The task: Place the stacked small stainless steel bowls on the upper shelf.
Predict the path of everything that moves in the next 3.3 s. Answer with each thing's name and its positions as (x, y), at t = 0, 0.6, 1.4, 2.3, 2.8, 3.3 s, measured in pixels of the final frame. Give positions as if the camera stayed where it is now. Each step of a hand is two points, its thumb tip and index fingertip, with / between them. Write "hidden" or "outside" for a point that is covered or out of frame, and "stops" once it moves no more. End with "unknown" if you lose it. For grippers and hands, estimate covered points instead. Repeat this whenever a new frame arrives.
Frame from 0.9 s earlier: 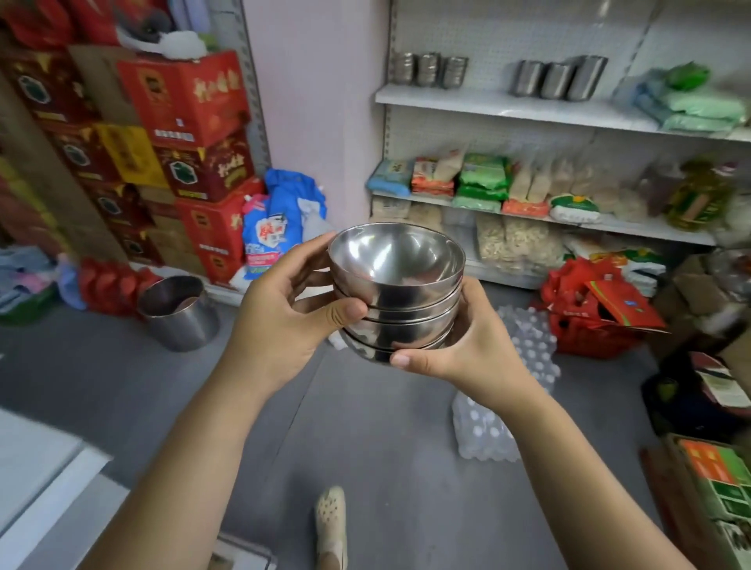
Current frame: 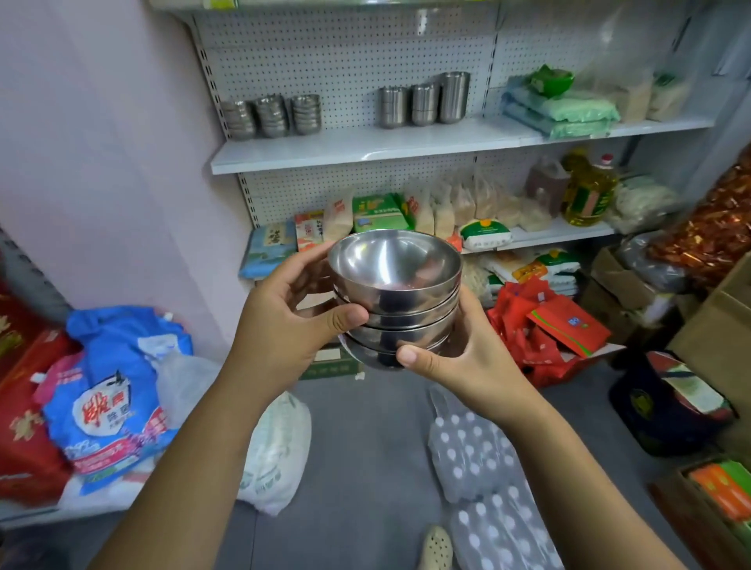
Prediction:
stack of small stainless steel bowls: (394, 297) (406, 173) (378, 114) (356, 111) (348, 112) (345, 112)
left hand: (364, 316)/(340, 246) (394, 177)/(375, 147) (367, 113)/(360, 99) (352, 108)/(345, 101) (344, 110)/(337, 104) (340, 110)/(334, 107)
right hand: (396, 352)/(423, 276) (410, 203)/(420, 170) (376, 131)/(389, 116) (357, 125)/(363, 114) (348, 127)/(352, 116) (343, 126)/(350, 121)

